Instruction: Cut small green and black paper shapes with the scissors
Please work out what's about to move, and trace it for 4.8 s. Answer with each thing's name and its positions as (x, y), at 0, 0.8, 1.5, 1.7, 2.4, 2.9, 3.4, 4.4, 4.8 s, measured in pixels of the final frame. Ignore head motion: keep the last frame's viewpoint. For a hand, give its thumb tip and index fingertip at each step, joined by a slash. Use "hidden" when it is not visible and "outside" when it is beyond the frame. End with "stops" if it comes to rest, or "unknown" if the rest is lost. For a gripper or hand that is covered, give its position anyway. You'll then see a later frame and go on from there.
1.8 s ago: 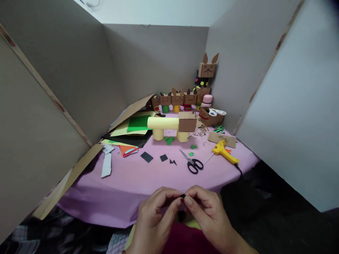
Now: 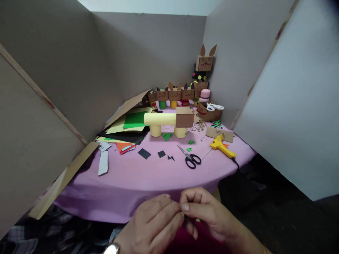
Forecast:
small black paper piece: hidden (184, 208) (182, 200) (182, 201) (179, 195) (180, 196) (179, 195) (170, 164) (170, 166)
left hand: (172, 227)/(188, 219) (177, 213)/(181, 217) (178, 205)/(183, 203) (175, 206)/(182, 206) (178, 195)/(179, 205) (181, 196)/(180, 206) (177, 198)/(179, 209) (170, 166)/(171, 171) (169, 167)/(170, 172)
right hand: (180, 205)/(185, 216) (184, 206)/(187, 222) (184, 204)/(186, 216) (183, 204)/(185, 216) (183, 198)/(181, 208) (182, 198)/(184, 211) (180, 195)/(183, 206) (170, 163)/(173, 167) (170, 166)/(173, 170)

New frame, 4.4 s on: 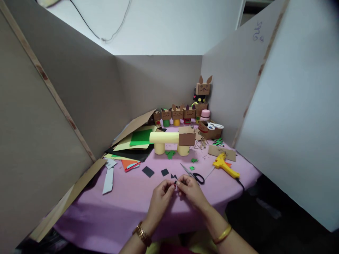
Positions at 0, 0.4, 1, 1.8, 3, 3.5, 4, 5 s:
left hand: (175, 185)/(177, 190) (174, 187)/(175, 192) (175, 187)/(176, 192) (174, 187)/(174, 191) (173, 185)/(172, 196) (175, 187)/(175, 192) (173, 186)/(173, 194) (175, 188)/(175, 196)

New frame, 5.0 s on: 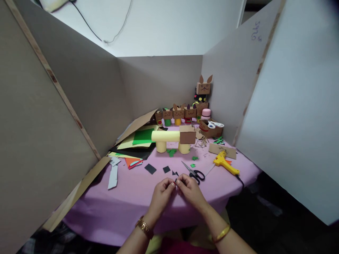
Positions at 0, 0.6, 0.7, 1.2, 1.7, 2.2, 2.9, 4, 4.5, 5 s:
black-handled scissors: (193, 172) (193, 172) (193, 172) (193, 172) (193, 172) (193, 172) (193, 172) (193, 172) (191, 172) (184, 186)
small black paper piece: (175, 181) (175, 180) (175, 181) (176, 180) (176, 183) (176, 182) (175, 182) (172, 180) (168, 178) (170, 177)
left hand: (175, 183)/(176, 190) (175, 182)/(175, 186) (175, 181)/(175, 187) (176, 181)/(176, 188) (175, 183)/(175, 190) (176, 183)/(175, 189) (174, 183)/(175, 186) (173, 182)/(172, 186) (169, 180)/(168, 185) (171, 180)/(171, 184)
right hand: (177, 181)/(178, 186) (176, 180)/(175, 181) (176, 180)/(176, 184) (177, 179)/(179, 187) (177, 179)/(178, 186) (177, 180)/(178, 185) (177, 178)/(178, 186) (187, 174)/(185, 178) (196, 179)/(191, 172) (182, 189)/(180, 180)

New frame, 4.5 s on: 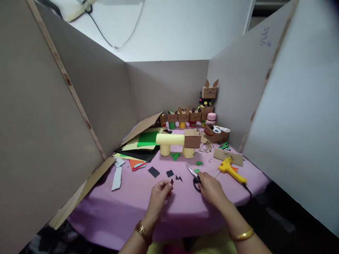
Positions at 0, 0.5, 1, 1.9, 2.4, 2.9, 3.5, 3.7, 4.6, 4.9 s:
black-handled scissors: (196, 178) (189, 192) (190, 201) stops
small black paper piece: (172, 182) (174, 182) (182, 184) (183, 187) stops
left hand: (173, 184)/(172, 189) (176, 185)/(175, 189) (184, 189)/(183, 191) (186, 191)/(184, 198) stops
right hand: (201, 184)/(195, 177) (187, 195)/(184, 185) (185, 217)/(184, 198) (185, 217)/(185, 197) (187, 215)/(186, 198) (187, 215)/(186, 198) (187, 218)/(186, 199) (186, 216)/(186, 197) (187, 217)/(187, 197) (188, 217)/(185, 199)

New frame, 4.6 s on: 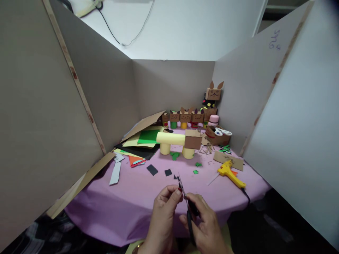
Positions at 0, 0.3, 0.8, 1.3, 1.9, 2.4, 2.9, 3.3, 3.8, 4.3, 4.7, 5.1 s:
black-handled scissors: (186, 200) (186, 201) (187, 205) stops
small black paper piece: (180, 186) (180, 187) (180, 188) (181, 190) (181, 191) (182, 192) (182, 190) (182, 191) (181, 194) stops
left hand: (183, 190)/(181, 194) (183, 191)/(181, 195) (181, 192)/(181, 196) (182, 194)/(180, 198) (182, 193)/(181, 200) (182, 195)/(181, 201) (182, 192)/(182, 197) (184, 193)/(181, 198) (182, 197)/(179, 201) stops
right hand: (182, 216)/(183, 197) (183, 217)/(182, 199) (182, 220)/(181, 202) (184, 221)/(182, 206) (184, 222)/(181, 207) (186, 224)/(183, 212) (185, 220)/(182, 207) (183, 222)/(182, 206) (186, 227)/(184, 214) (183, 227)/(181, 209) (185, 226)/(182, 211) (185, 225)/(182, 208)

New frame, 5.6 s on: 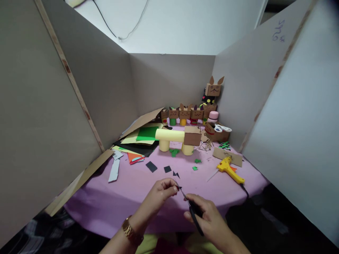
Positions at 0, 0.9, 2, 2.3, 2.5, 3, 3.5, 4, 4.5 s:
black-handled scissors: (188, 201) (188, 193) (194, 178) (197, 175) stops
small black paper piece: (180, 188) (181, 180) (181, 180) (183, 183) (186, 185) (186, 186) (185, 186) (184, 186) hidden
left hand: (181, 189)/(179, 193) (182, 183)/(179, 183) (182, 180)/(183, 182) (185, 184)/(186, 190) (188, 188)/(189, 197) (186, 190)/(189, 198) (188, 191)/(186, 201) (185, 187)/(185, 197) (181, 187)/(183, 189)
right hand: (185, 212)/(182, 200) (185, 200)/(182, 195) (192, 182)/(189, 177) (185, 185)/(181, 182) (187, 185)/(182, 183) (188, 186)/(181, 182) (186, 187)/(181, 187) (186, 188)/(181, 185) (184, 188)/(181, 192)

